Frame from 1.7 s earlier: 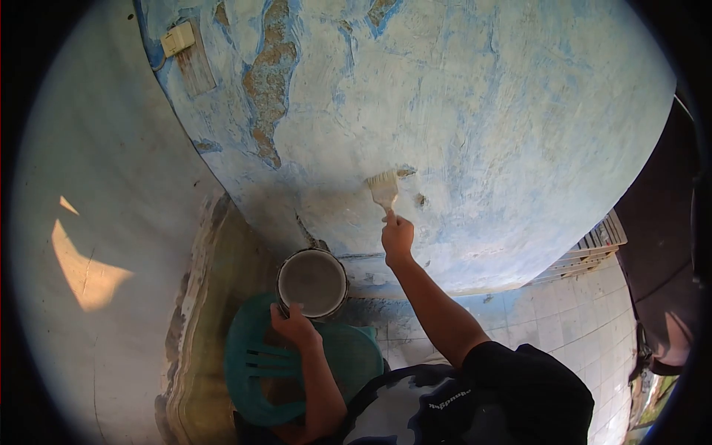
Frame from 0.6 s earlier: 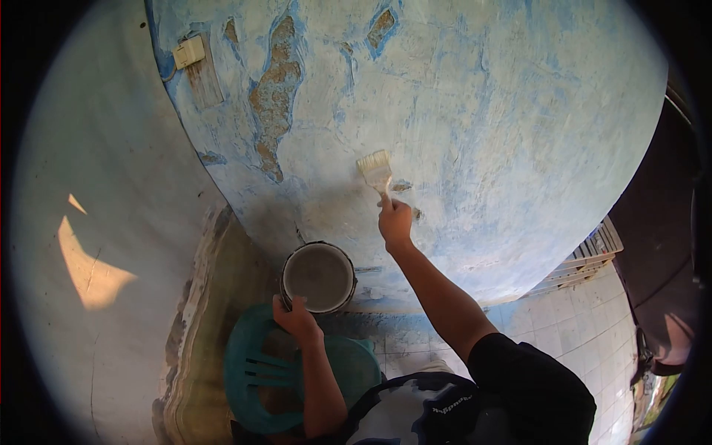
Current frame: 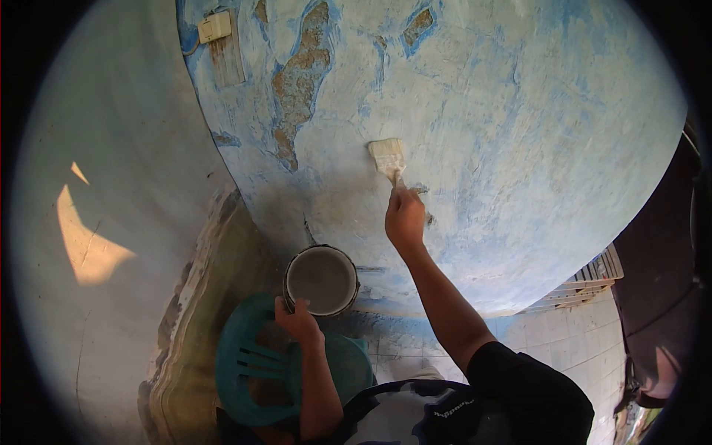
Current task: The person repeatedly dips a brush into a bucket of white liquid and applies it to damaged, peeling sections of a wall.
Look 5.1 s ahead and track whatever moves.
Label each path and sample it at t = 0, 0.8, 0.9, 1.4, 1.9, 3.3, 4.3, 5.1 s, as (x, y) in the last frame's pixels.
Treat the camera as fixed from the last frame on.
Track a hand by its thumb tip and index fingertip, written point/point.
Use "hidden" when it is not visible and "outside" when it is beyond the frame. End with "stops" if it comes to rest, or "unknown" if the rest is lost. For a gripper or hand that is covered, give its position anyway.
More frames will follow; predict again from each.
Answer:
wide paintbrush with red-tipped handle: (392, 165) (380, 206) (378, 240) (391, 190) (392, 226) (328, 254) (324, 255) (310, 218)
small paint bucket with wire handle: (322, 280) (321, 284) (318, 285) (322, 280) (328, 281) (307, 263) (295, 274) (289, 252)
left hand: (298, 299)/(293, 297) (301, 303)/(283, 295) (299, 303)/(281, 297) (301, 298)/(296, 294) (307, 299)/(302, 295) (281, 286)/(273, 293) (270, 291)/(261, 301) (263, 264)/(257, 275)
right hand: (395, 192)/(396, 195) (380, 230)/(381, 224) (378, 255)/(380, 248) (390, 216)/(392, 210) (392, 238)/(398, 233) (371, 246)/(358, 240) (366, 261)/(362, 265) (348, 231)/(349, 234)

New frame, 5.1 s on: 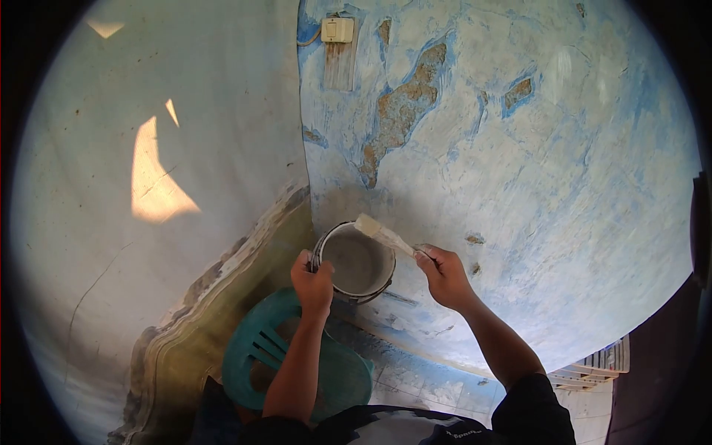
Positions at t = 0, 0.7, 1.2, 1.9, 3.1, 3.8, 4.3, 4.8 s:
wide paintbrush with red-tipped handle: (387, 237) (435, 165) (462, 133) (453, 158) (461, 174) (451, 188) (428, 213) (446, 201)
small paint bucket with wire handle: (355, 261) (373, 229) (370, 245) (354, 251) (371, 244) (370, 245) (369, 247) (357, 245)
left hand: (326, 264)/(318, 272) (347, 229)/(340, 236) (345, 246)/(336, 251) (328, 257)/(316, 263) (344, 250)/(333, 254) (343, 250)/(335, 252) (342, 253)/(333, 256) (331, 253)/(321, 258)
right hand: (418, 259)/(417, 262) (446, 200)/(448, 185) (476, 182)/(476, 153) (448, 197)/(454, 178) (457, 212)/(465, 189) (460, 222)/(462, 200) (440, 232)/(439, 215) (443, 236)/(451, 213)

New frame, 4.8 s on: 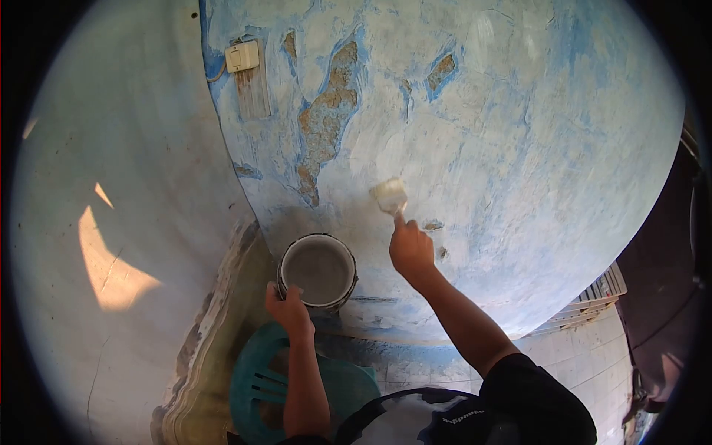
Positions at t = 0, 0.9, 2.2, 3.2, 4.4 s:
wide paintbrush with red-tipped handle: (393, 200) (369, 220) (354, 179) (378, 114) (351, 183)
left hand: (295, 287)/(287, 295) (288, 298)/(282, 302) (295, 295)/(288, 302) (293, 299)/(285, 306) (284, 295)/(275, 304)
right hand: (400, 235)/(401, 210) (383, 235)/(384, 237) (374, 198)/(372, 190) (391, 151)/(389, 146) (405, 190)/(386, 180)

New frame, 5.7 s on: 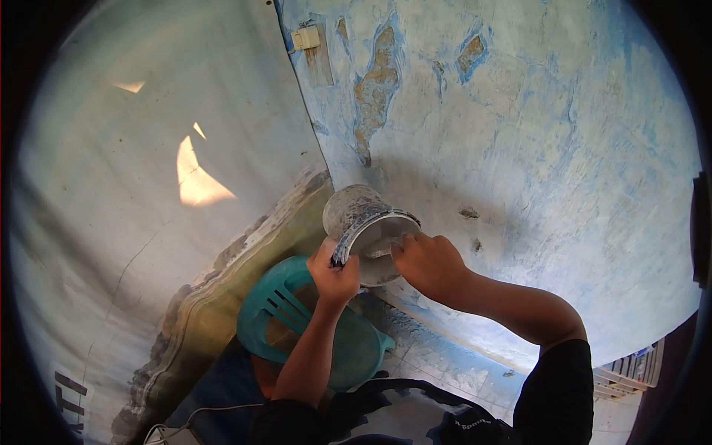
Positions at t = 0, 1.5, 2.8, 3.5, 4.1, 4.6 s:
wide paintbrush with red-tipped handle: (383, 247) (321, 145) (295, 155) (287, 128) (338, 33) (338, 30)
small paint bucket with wire handle: (368, 234) (320, 184) (294, 176) (298, 162) (317, 131) (313, 135)
left hand: (349, 253)/(342, 253) (292, 182)/(287, 181) (272, 174)/(265, 177) (274, 158)/(270, 160) (294, 130)/(289, 133) (290, 134)/(288, 135)
right hand: (412, 261)/(406, 250) (359, 132)/(359, 131) (312, 139)/(312, 138) (303, 126)/(302, 118) (355, 55)/(342, 45) (353, 52)/(343, 41)

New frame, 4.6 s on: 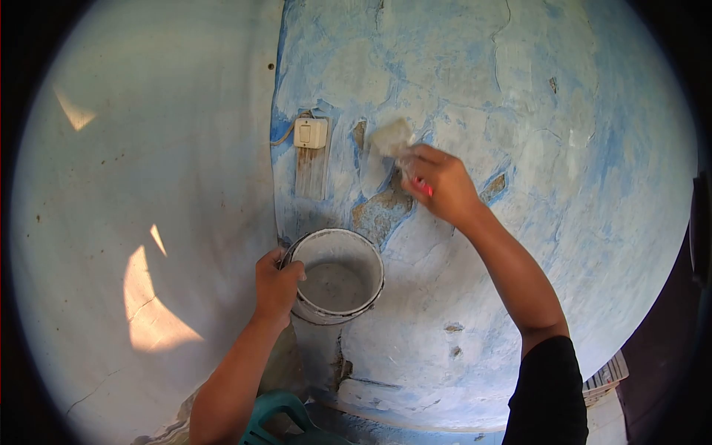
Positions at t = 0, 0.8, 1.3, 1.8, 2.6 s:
wide paintbrush with red-tipped handle: (398, 148) (382, 207) (375, 192) (401, 160) (403, 165)
small paint bucket with wire handle: (335, 276) (325, 285) (322, 288) (320, 292) (328, 297)
left hand: (300, 271)/(297, 272) (291, 281)/(284, 286) (288, 285)/(280, 290) (287, 289)/(278, 294) (293, 293)/(284, 295)
right hand: (408, 181)/(404, 165) (392, 241)/(396, 234) (391, 224)/(395, 219) (408, 194)/(412, 186) (411, 195)/(411, 190)

